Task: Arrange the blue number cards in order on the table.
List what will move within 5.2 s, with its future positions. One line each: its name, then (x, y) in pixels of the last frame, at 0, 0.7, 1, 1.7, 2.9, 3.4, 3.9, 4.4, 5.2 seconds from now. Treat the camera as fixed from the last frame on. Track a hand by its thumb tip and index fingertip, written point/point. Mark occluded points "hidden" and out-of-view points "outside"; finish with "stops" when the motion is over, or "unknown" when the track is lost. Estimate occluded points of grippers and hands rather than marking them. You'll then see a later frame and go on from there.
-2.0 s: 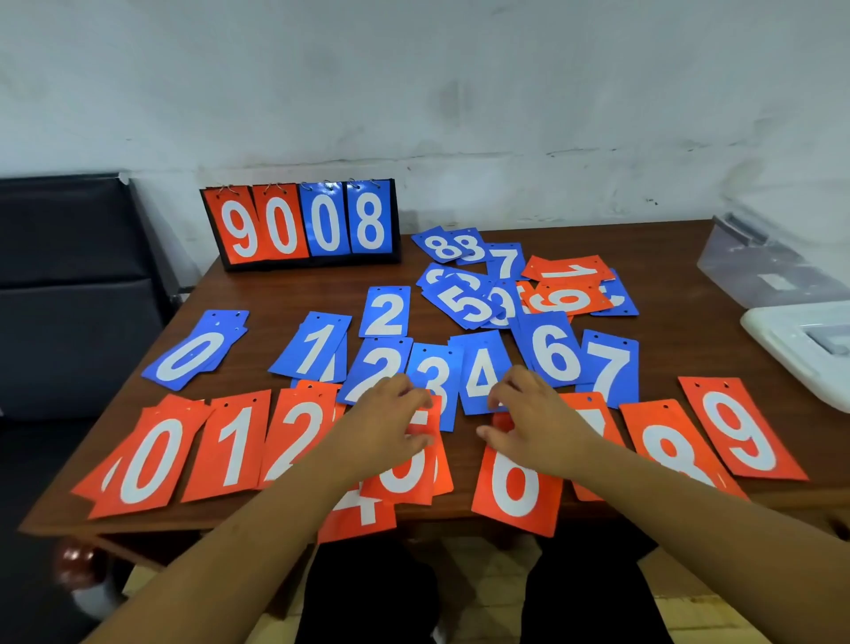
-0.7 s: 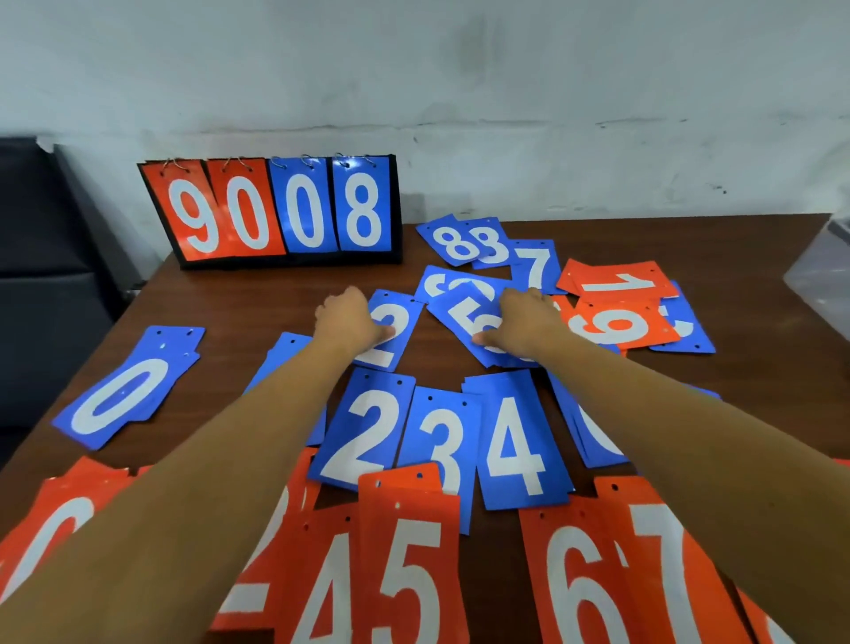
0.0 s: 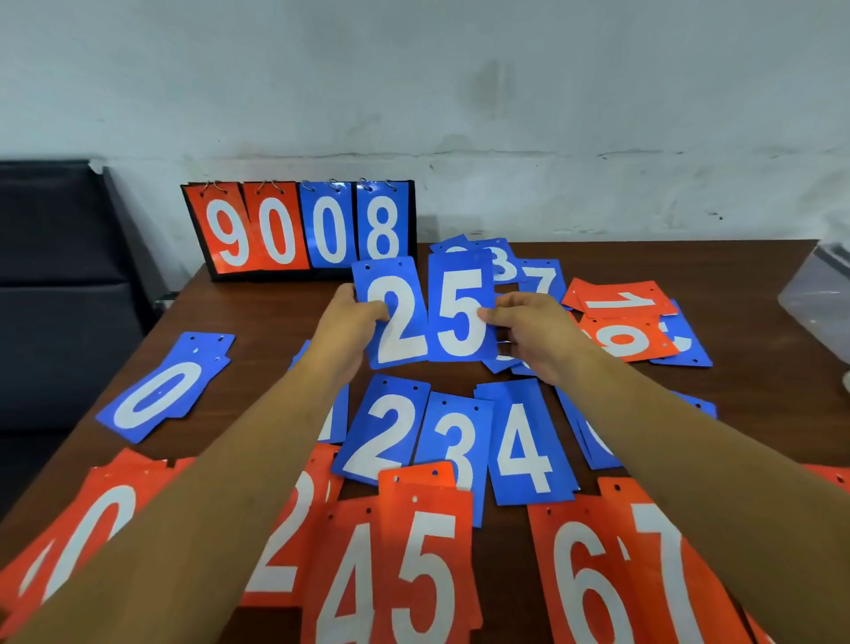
blue 2 card: (392, 312) (362, 397) (389, 409) (380, 402) stops
blue 5 card: (461, 307) (477, 341) (536, 348) (592, 389) (572, 433) (585, 425) (596, 438) stops
blue 5 card: hidden hidden (484, 330) (484, 330) (484, 330) (484, 330) (489, 332) (509, 295) (484, 314)
blue 9 card: (538, 342) (538, 342) (538, 342) (538, 342) (538, 342) (538, 342) (536, 338) (534, 349) (552, 305)
blue 4 cards: (523, 442) (523, 442) (523, 442) (532, 453) (524, 449) (522, 451) (521, 425) stops
blue 6 cards: (591, 436) (591, 436) (591, 436) (591, 436) (591, 436) (694, 399) (679, 394) stops
left hand: (384, 310)/(379, 293) (343, 401)/(346, 348) (371, 413)/(373, 392) (558, 452)/(545, 403) (550, 442)/(568, 410) (543, 437)/(563, 400) (488, 336)/(456, 309) (496, 301)/(459, 290) (474, 315)/(465, 307)
right hand: (474, 313)/(482, 310) (497, 343)/(505, 336) (557, 351)/(560, 354) (616, 405)/(615, 400) (600, 409)/(604, 405) (606, 399)/(608, 386) (524, 330)/(549, 329) (533, 303)/(540, 306) (559, 301)/(566, 307)

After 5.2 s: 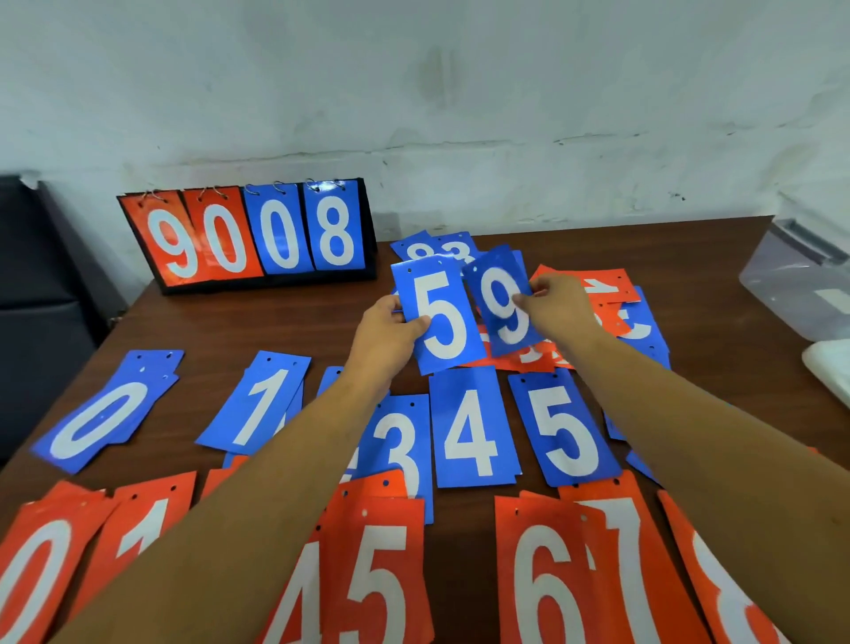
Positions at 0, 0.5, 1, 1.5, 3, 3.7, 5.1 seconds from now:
blue 5 card: (438, 313) (555, 415) (575, 438) (567, 421) stops
blue 9 card: (502, 300) (657, 324) (789, 402) (844, 392) outside outside (812, 374)
blue 7 card: (711, 435) (711, 435) (711, 435) (711, 435) (772, 379) (760, 400) (758, 421)
blue 6 cards: (639, 383) (639, 383) (639, 383) (643, 388) (652, 396) (651, 440) (652, 418)
left hand: (427, 315)/(418, 307) (527, 401)/(526, 395) (557, 401)/(536, 368) (661, 429)/(662, 395) (633, 436)/(634, 402) (673, 377)/(670, 373) (669, 424)/(650, 388)
right hand: (515, 294)/(522, 300) (651, 310)/(652, 323) (725, 361)/(728, 365) (779, 369)/(787, 380) (752, 325)/(751, 315) (704, 360)/(697, 355) (718, 362)/(735, 357)

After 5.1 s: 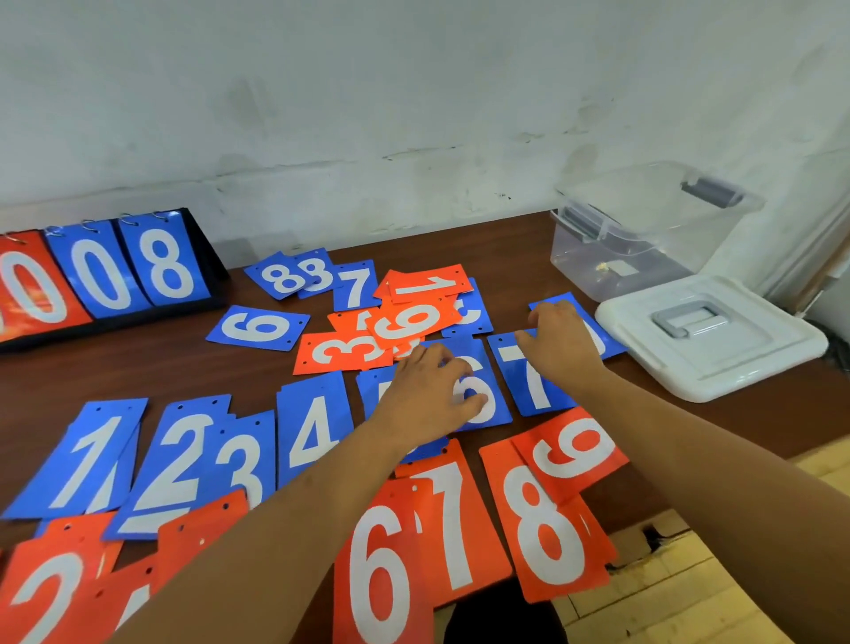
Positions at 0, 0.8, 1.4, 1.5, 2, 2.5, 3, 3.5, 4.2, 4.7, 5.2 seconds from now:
red 9 card: (410, 320) (400, 296) (318, 306) (314, 306) (317, 308) (285, 289) (227, 291) outside outside outside (252, 504)
red 1 card: (425, 283) (417, 283) (412, 283) (411, 287) (420, 280) (357, 274) (316, 314) (114, 436) outside outside outside
left hand: (482, 391)/(471, 363) (384, 328)/(362, 303) (319, 306)/(310, 303) (315, 305)/(307, 302) (317, 307)/(307, 304) (290, 301)/(292, 276) (270, 329)/(262, 320) (53, 479)/(40, 473) outside outside (209, 537)/(207, 531)
right hand: (522, 331)/(535, 324) (445, 290)/(444, 294) (410, 283)/(454, 269) (407, 291)/(454, 274) (421, 294)/(439, 246) (363, 287)/(373, 232) (330, 292)/(365, 281) (155, 399)/(157, 384) outside outside (347, 421)/(347, 421)

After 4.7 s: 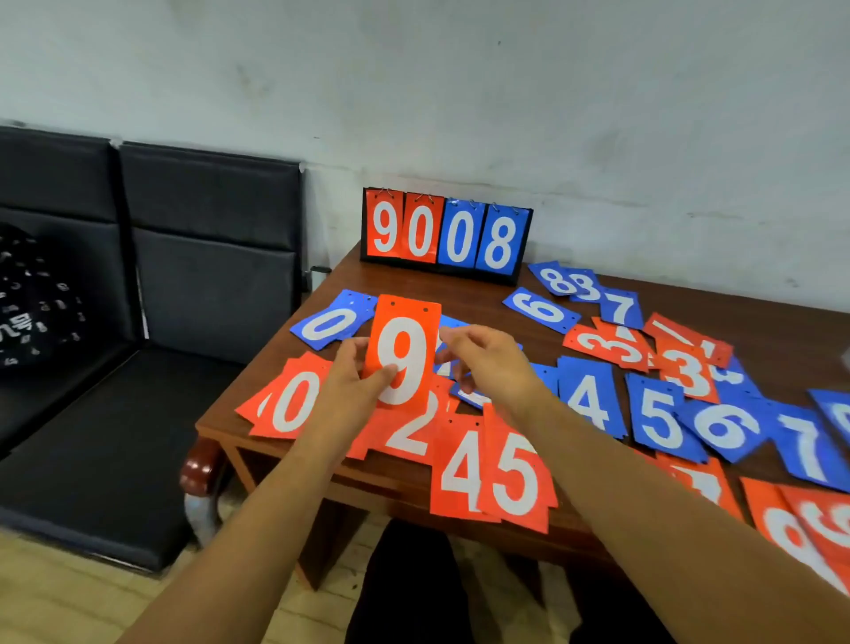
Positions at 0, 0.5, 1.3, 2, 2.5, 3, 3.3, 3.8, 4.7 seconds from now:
red 9 card: (401, 356) (702, 405) outside outside outside outside outside outside hidden
red 9 card: (823, 520) (823, 520) (823, 520) (823, 520) outside outside hidden hidden hidden
left hand: (395, 361)/(379, 342) (582, 412)/(580, 409) (688, 516)/(696, 482) (824, 540)/(814, 512) outside/(824, 488) (843, 520)/(833, 519) (834, 530)/(840, 514) (778, 530)/(771, 494) (590, 344)/(593, 327)
right hand: (444, 330)/(439, 345) (697, 386)/(697, 386) outside outside outside outside outside outside (661, 372)/(708, 371)

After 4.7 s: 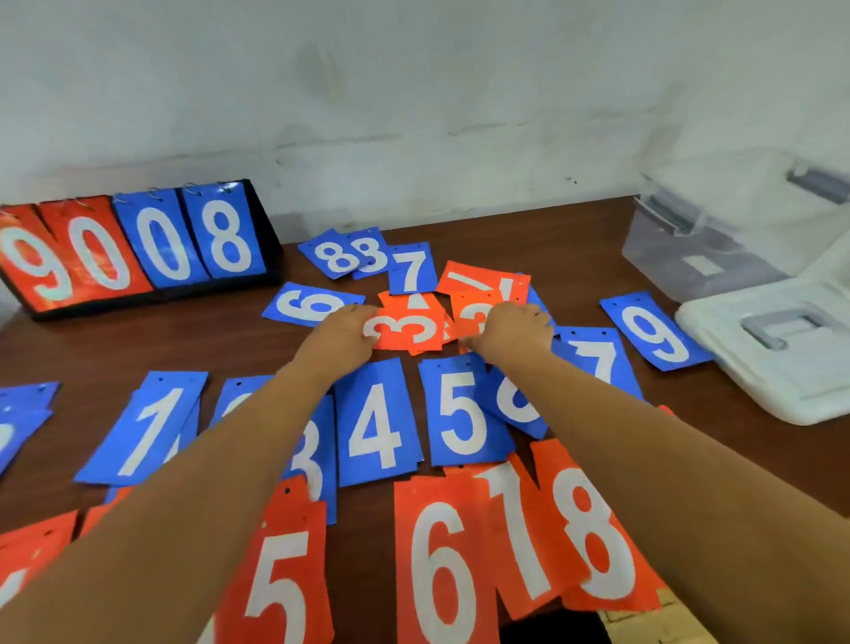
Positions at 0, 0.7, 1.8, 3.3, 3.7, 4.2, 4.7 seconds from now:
red 3 card: (402, 329) (394, 326) (224, 347) (224, 587) (232, 502) (230, 556) (241, 548)
red 3 card: (475, 316) (453, 260) (363, 268) hidden outside outside hidden
left hand: (375, 335)/(377, 309) (377, 277)/(378, 288) (184, 339)/(181, 327) outside/(84, 574) outside/(65, 584) outside/(85, 593) outside/(133, 584)
right hand: (460, 341)/(508, 317) (470, 258)/(479, 251) (386, 251)/(386, 257) (174, 634)/(175, 598) (198, 547)/(228, 548) (190, 591)/(220, 545) (197, 584)/(234, 539)

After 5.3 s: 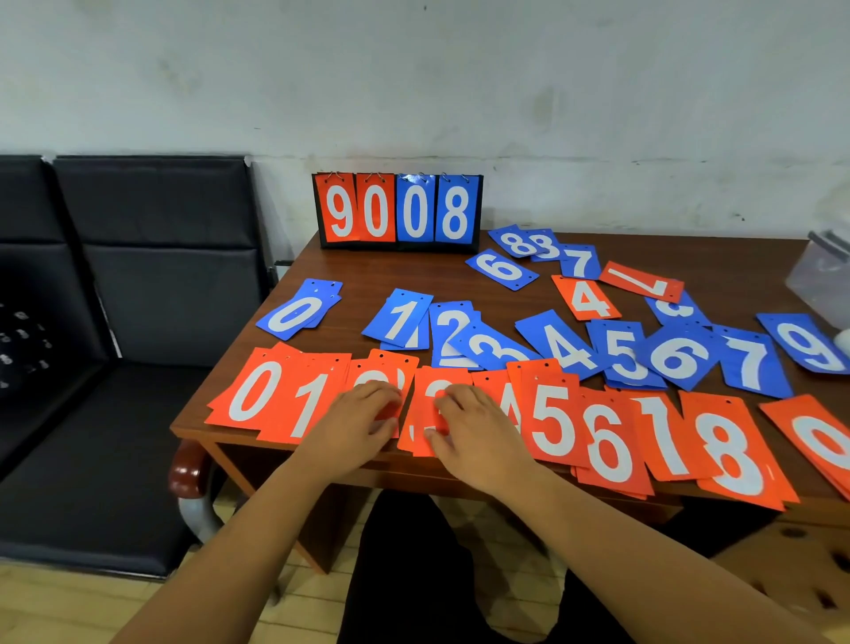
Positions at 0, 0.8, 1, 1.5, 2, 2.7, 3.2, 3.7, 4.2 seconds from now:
blue 6 card: (501, 268) (501, 268) (497, 264) (490, 250) (466, 259) (513, 277) (675, 328) (688, 350) (681, 333)
blue 8 card: (514, 242) (514, 242) (514, 242) (514, 242) (515, 245) (615, 218) (766, 308) (835, 321) outside
left hand: (397, 418)/(406, 397) (467, 282)/(468, 281) (480, 287)/(481, 284) (482, 254)/(479, 252) (457, 257)/(453, 254) (495, 282)/(498, 282) (651, 329)/(642, 321) (683, 332)/(674, 323) (743, 374)/(745, 351)
right hand: (423, 426)/(433, 394) (521, 281)/(531, 276) (503, 278)/(528, 268) (504, 252)/(507, 267) (524, 251)/(537, 243) (628, 236)/(626, 236) (783, 327)/(786, 330) outside outside

